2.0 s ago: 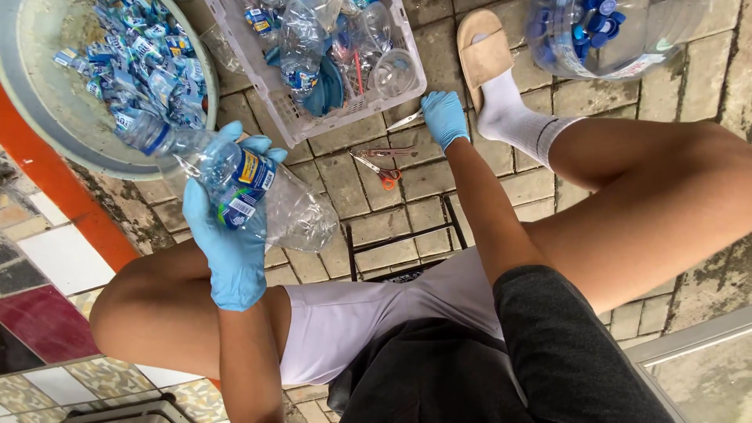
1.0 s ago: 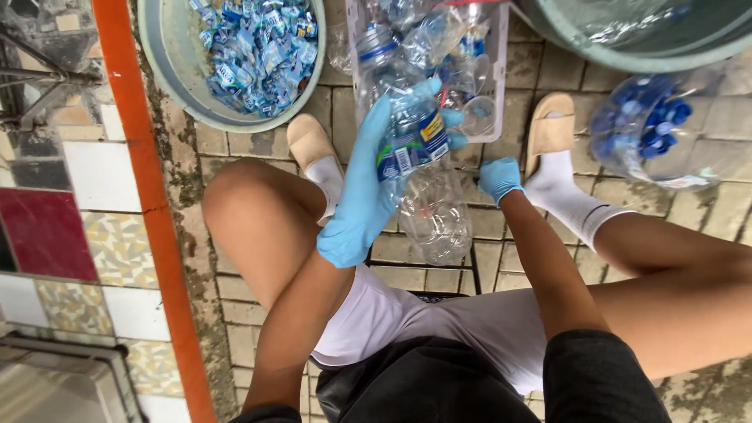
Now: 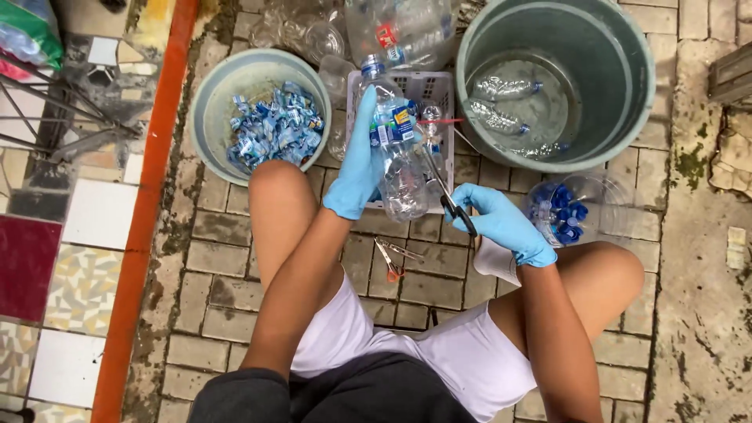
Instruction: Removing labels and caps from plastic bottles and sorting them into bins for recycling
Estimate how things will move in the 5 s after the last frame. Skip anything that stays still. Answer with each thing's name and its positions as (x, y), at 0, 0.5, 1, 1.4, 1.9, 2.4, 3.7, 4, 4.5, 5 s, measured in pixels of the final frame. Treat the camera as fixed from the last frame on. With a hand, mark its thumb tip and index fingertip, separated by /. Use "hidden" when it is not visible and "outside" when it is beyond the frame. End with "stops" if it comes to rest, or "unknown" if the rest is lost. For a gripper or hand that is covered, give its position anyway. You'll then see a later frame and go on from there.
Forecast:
blue and yellow bottle label: (394, 126) (390, 124) (390, 127) (394, 129) (399, 135) stops
black-handled scissors: (447, 195) (437, 193) stops
left hand: (372, 86)/(398, 91) (369, 83)/(396, 88) (363, 87)/(403, 93) (370, 89)/(406, 94) (379, 100)/(418, 103) (378, 100)/(417, 102) (380, 104)/(417, 104) (382, 101)/(421, 103) (385, 103)/(423, 107) (389, 104)/(422, 107)
right hand: (447, 221)/(449, 208) (439, 216)/(448, 210) (435, 216)/(443, 207) (433, 216)/(440, 205) (433, 224)/(439, 200) (431, 215)/(442, 211) (426, 211)/(439, 212) stops

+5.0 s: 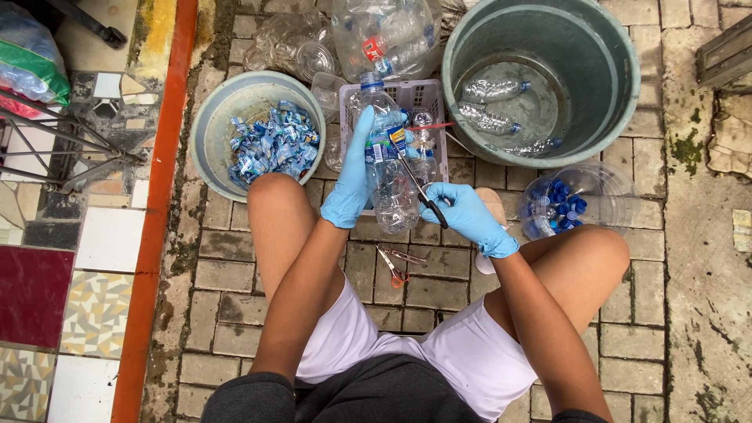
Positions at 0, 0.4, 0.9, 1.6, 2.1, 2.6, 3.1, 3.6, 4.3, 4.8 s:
large clear plastic bottle: (385, 153) (388, 153) (387, 153) (392, 153) (394, 158) (396, 158) (355, 156) (351, 177) (384, 162) (407, 168)
blue and yellow bottle label: (387, 145) (389, 146) (389, 146) (395, 148) (397, 153) (399, 154) (345, 135) (329, 156) (384, 152) (413, 164)
black-handled scissors: (422, 194) (422, 193) (421, 192) (423, 190) (423, 186) (425, 186) (438, 205) (438, 250) (430, 239) (430, 239)
left hand: (370, 111)/(403, 113) (368, 111)/(397, 112) (375, 112)/(407, 113) (386, 116)/(394, 109) (384, 124)/(393, 118) (390, 122)/(397, 114) (318, 123)/(315, 110) (346, 181)/(343, 186) (371, 123)/(380, 117) (418, 134)/(422, 131)
right hand: (414, 211)/(426, 209) (414, 210)/(427, 209) (413, 211)/(427, 210) (415, 208)/(430, 210) (416, 207)/(429, 209) (417, 206)/(429, 208) (446, 213)/(439, 220) (445, 249)/(446, 248) (424, 185)/(435, 198) (423, 172)/(432, 179)

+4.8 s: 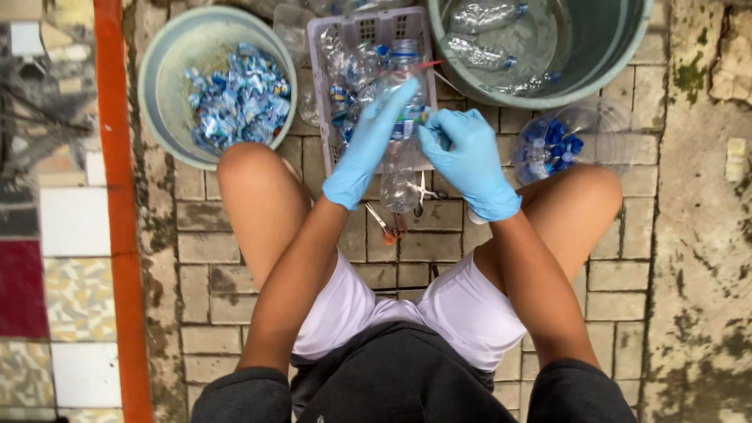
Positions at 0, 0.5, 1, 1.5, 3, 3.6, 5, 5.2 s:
large clear plastic bottle: (402, 127) (396, 130) (413, 131) (418, 115) (424, 105) (430, 104) (361, 106) (335, 106)
blue and yellow bottle label: (408, 121) (415, 113) (424, 118) (435, 101) (449, 95) (456, 91) (468, 76) (451, 76)
left hand: (415, 86)/(416, 79) (393, 57)/(392, 75) (396, 66)/(441, 87) (395, 89)/(421, 83) (422, 92)/(422, 75) (423, 86)/(409, 70) (358, 86)/(375, 69) (338, 85)/(320, 79)
right hand: (419, 129)/(429, 136) (451, 114)/(455, 129) (466, 102)/(464, 122) (485, 96)/(478, 115) (467, 103)/(458, 75) (448, 76)/(456, 67) (493, 76)/(492, 70) (462, 74)/(461, 74)

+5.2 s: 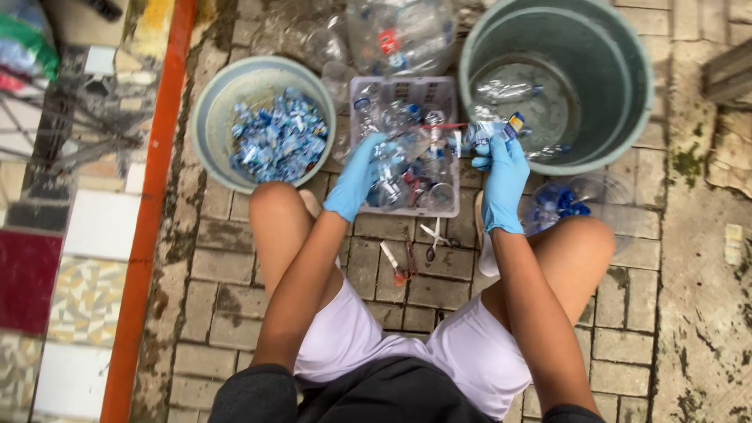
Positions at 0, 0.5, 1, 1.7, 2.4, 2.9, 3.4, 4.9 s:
large clear plastic bottle: (378, 147) (340, 162) (284, 160) (301, 151) (443, 114) (587, 83) (499, 110) hidden
smaller clear bottle with blue label: hidden hidden hidden hidden hidden (418, 140) (418, 140) (399, 147)
left hand: (386, 130)/(367, 123) (343, 131)/(343, 130) (286, 141)/(275, 150) (313, 128)/(307, 124) (397, 130)/(402, 133) (390, 137)/(408, 149) (384, 131)/(403, 141) (381, 187)/(364, 186)
right hand: (494, 134)/(493, 134) (352, 168)/(357, 157) (251, 143)/(268, 116) (305, 147)/(310, 137) (450, 116)/(444, 135) (604, 84)/(583, 97) (518, 115)/(509, 119) (408, 163)/(417, 153)

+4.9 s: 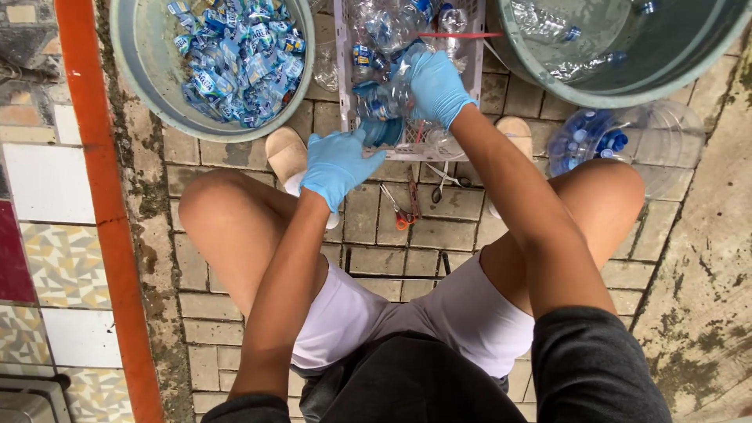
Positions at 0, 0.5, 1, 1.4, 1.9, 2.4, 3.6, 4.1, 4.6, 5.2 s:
black-handled scissors: (444, 179) (444, 179) (444, 176) (439, 177) (438, 179) (441, 183) (478, 138) (434, 152) (429, 155) (421, 147)
smaller clear bottle with blue label: (405, 76) (401, 75) (353, 122) (324, 120) (340, 121) (350, 129) (402, 150) (409, 134) (403, 120) (401, 127)
left hand: (384, 151)/(362, 144) (395, 102)/(374, 85) (374, 115)/(371, 113) (344, 119)/(337, 116) (355, 113)/(350, 114) (366, 116)/(361, 119) (393, 112)/(449, 121) (410, 113)/(406, 100) (386, 100)/(441, 90) (397, 108)/(444, 93)
right hand: (417, 99)/(429, 84) (420, 117)/(416, 109) (433, 209)/(440, 204) (454, 201)/(465, 189) (443, 196)/(463, 184) (458, 192)/(459, 193) (469, 211)/(476, 224) (444, 247)/(450, 230) (441, 241)/(457, 239) (427, 229)/(446, 236)

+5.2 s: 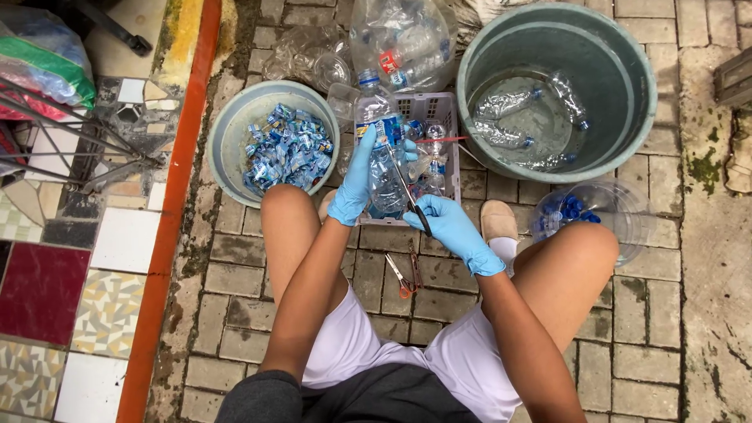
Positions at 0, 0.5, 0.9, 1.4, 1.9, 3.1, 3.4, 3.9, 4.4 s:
smaller clear bottle with blue label: (381, 143) (389, 146) (383, 146) (378, 143) (395, 153) stops
left hand: (376, 129)/(406, 127) (380, 132)/(411, 132) (370, 131)/(408, 131) (365, 128)/(403, 126) (384, 135)/(425, 149) (380, 131)/(429, 150) (379, 132)/(428, 150) (386, 137)/(431, 154) (374, 142)/(378, 127)

